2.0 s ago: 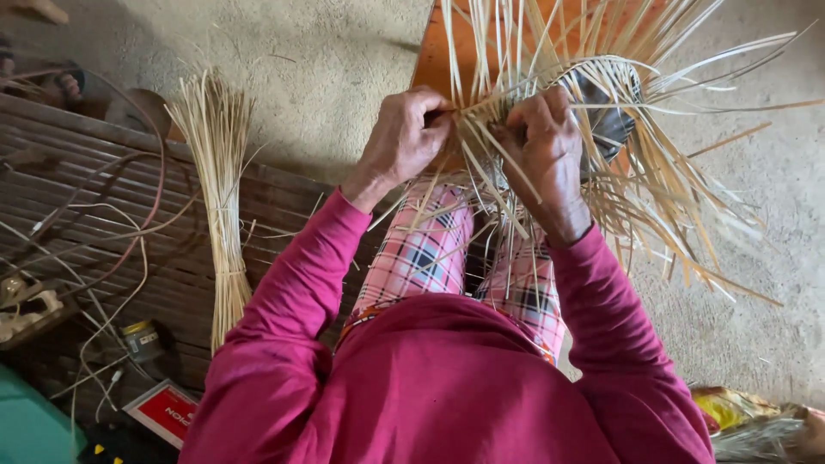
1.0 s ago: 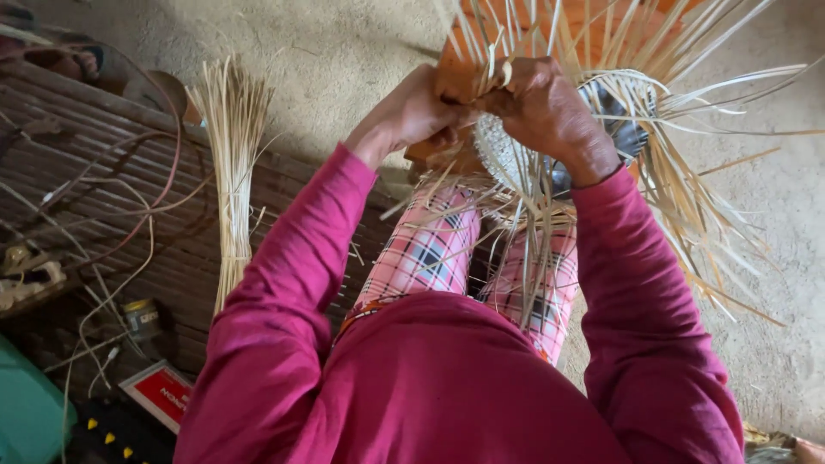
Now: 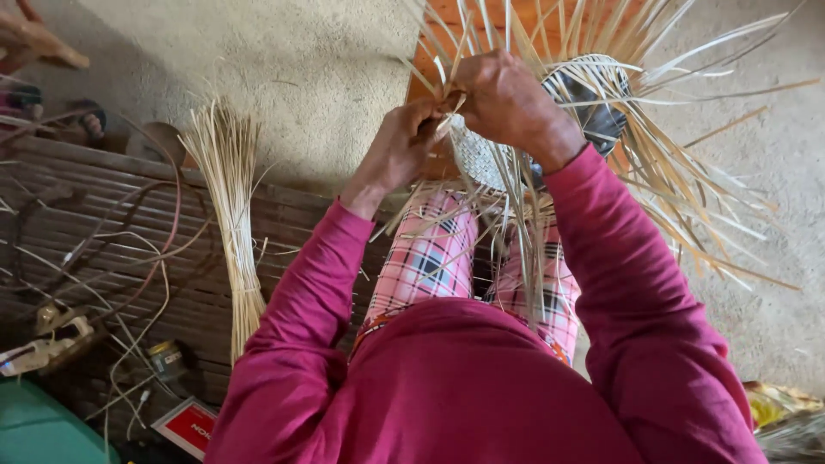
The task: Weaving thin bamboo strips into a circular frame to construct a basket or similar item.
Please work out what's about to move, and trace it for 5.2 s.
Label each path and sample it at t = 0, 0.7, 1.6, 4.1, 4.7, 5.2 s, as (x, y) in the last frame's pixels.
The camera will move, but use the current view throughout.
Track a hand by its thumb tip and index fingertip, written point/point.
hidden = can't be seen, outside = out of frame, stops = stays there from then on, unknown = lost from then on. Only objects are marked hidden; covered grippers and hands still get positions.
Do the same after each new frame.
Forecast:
left hand: (443, 127)/(445, 132) (448, 117)/(450, 127) (457, 111)/(465, 91) (300, 237)/(316, 245) (416, 136)/(397, 176) (471, 108)/(438, 129)
right hand: (455, 91)/(456, 98) (460, 97)/(456, 101) (456, 83)/(472, 86) (537, 258)/(511, 261) (569, 157)/(574, 175) (567, 153)/(567, 189)

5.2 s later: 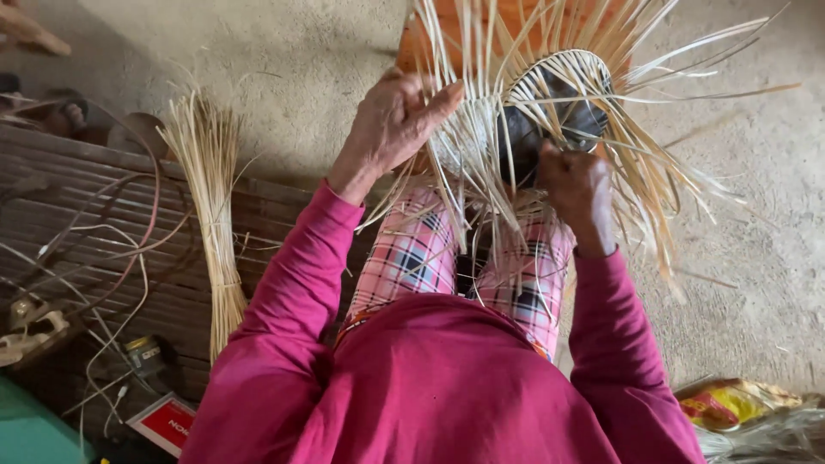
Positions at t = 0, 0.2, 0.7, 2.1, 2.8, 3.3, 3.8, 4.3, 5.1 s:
partly woven bamboo basket on a dark round form: (526, 119) (531, 115) (532, 113) (523, 129) (530, 136) (528, 128) (523, 129) stops
left hand: (452, 101)/(419, 121) (474, 88)/(446, 112) (480, 89)/(456, 111) (402, 111)/(434, 92) (434, 249)/(405, 151) (488, 138)/(483, 125) (484, 131)/(476, 117) (481, 138)/(489, 124) (484, 139)/(475, 138)
right hand: (547, 147)/(548, 183) (546, 142)/(543, 179) (585, 122)/(569, 156) (560, 145)/(554, 167) (629, 211)/(627, 225) (478, 189)/(484, 150) (516, 128)/(516, 141) (513, 86)/(509, 74) (492, 120)/(469, 112)

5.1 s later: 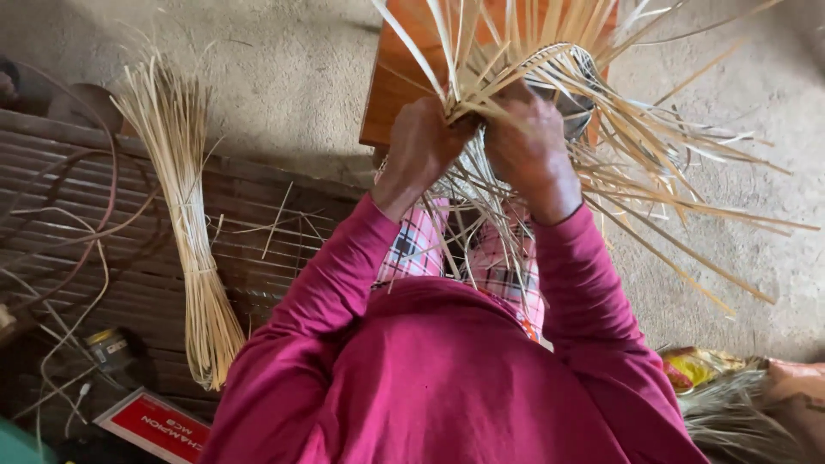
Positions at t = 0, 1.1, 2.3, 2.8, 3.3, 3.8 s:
partly woven bamboo basket on a dark round form: (516, 113) (511, 113) (492, 120) stops
left hand: (477, 120)/(468, 120) (477, 104)/(463, 92) (410, 165)/(408, 176) (398, 167)/(401, 169) (401, 167)/(401, 169) (400, 169)/(407, 174)
right hand: (489, 100)/(465, 91) (436, 197)/(419, 201) (501, 150)/(501, 164) (426, 153)/(412, 149) (411, 149)/(411, 149) (426, 150)/(424, 139)

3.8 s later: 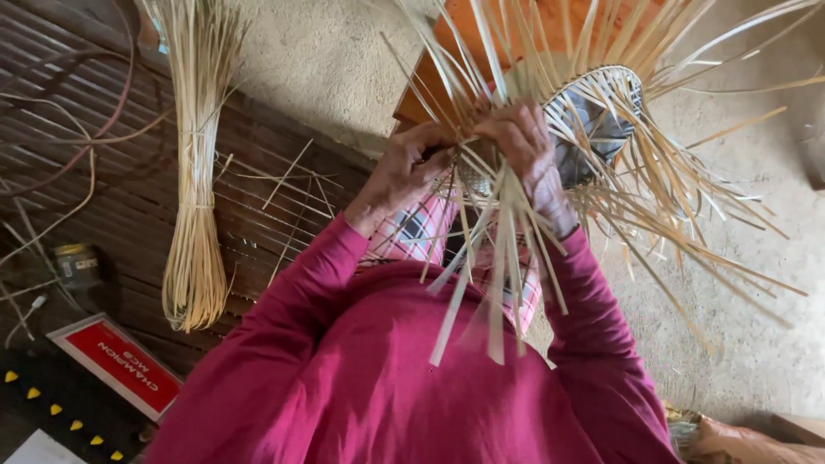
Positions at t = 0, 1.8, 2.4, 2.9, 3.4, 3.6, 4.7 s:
left hand: (451, 153)/(456, 160) (460, 139)/(450, 153) (452, 143)/(461, 123) (468, 135)/(463, 142) (465, 142)/(473, 128) (465, 143)/(474, 138) (478, 133)/(473, 147)
right hand: (477, 141)/(477, 130) (467, 138)/(475, 142) (481, 107)/(487, 118) (472, 143)/(476, 129) (508, 103)/(511, 97) (466, 103)/(476, 118) (491, 123)/(489, 115)

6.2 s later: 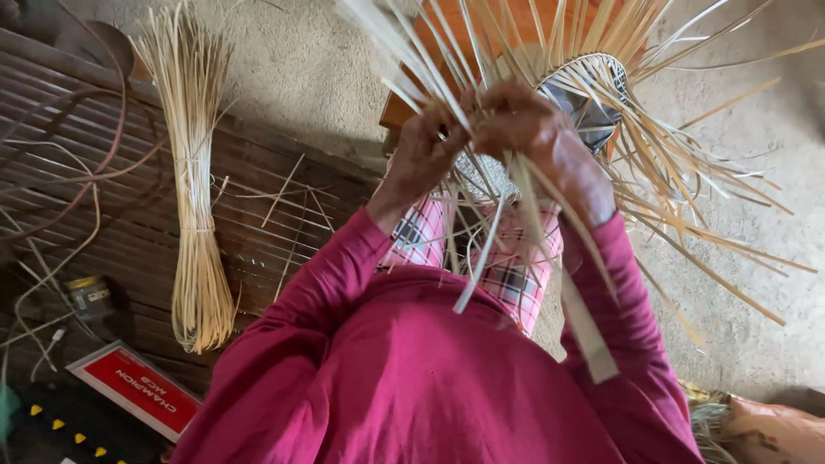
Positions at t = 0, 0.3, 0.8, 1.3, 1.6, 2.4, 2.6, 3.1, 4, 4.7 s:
left hand: (468, 131)/(469, 144) (472, 131)/(472, 134) (453, 127)/(463, 104) (454, 110)/(473, 86) (472, 135)/(475, 119) (481, 123)/(481, 116) (483, 117)/(480, 117) (487, 115)/(490, 108) (491, 119)/(496, 103) (507, 117)/(503, 114)
right hand: (481, 124)/(484, 129) (473, 131)/(491, 124) (474, 96)/(474, 106) (480, 110)/(493, 120) (484, 105)/(483, 112) (480, 91)/(487, 91) (492, 99)/(499, 99) (508, 78)/(510, 87) (511, 84)/(518, 96) (513, 113)/(516, 121)

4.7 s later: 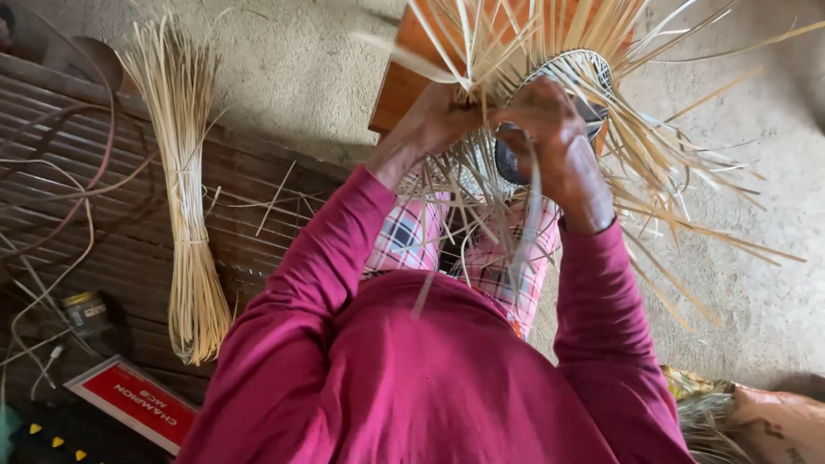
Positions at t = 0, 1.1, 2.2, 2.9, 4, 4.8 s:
partly woven bamboo basket on a dark round form: (528, 119) (536, 118) (545, 121) (553, 111) (547, 113) (529, 124)
left hand: (494, 118)/(490, 115) (498, 108)/(498, 108) (502, 118)/(504, 105) (502, 105)/(486, 114) (496, 103)/(499, 96) (435, 153)/(419, 145)
right hand: (498, 115)/(501, 122) (505, 92)/(511, 85) (538, 119)/(550, 144) (526, 107)/(494, 118) (519, 112)/(519, 124) (400, 209)/(388, 215)

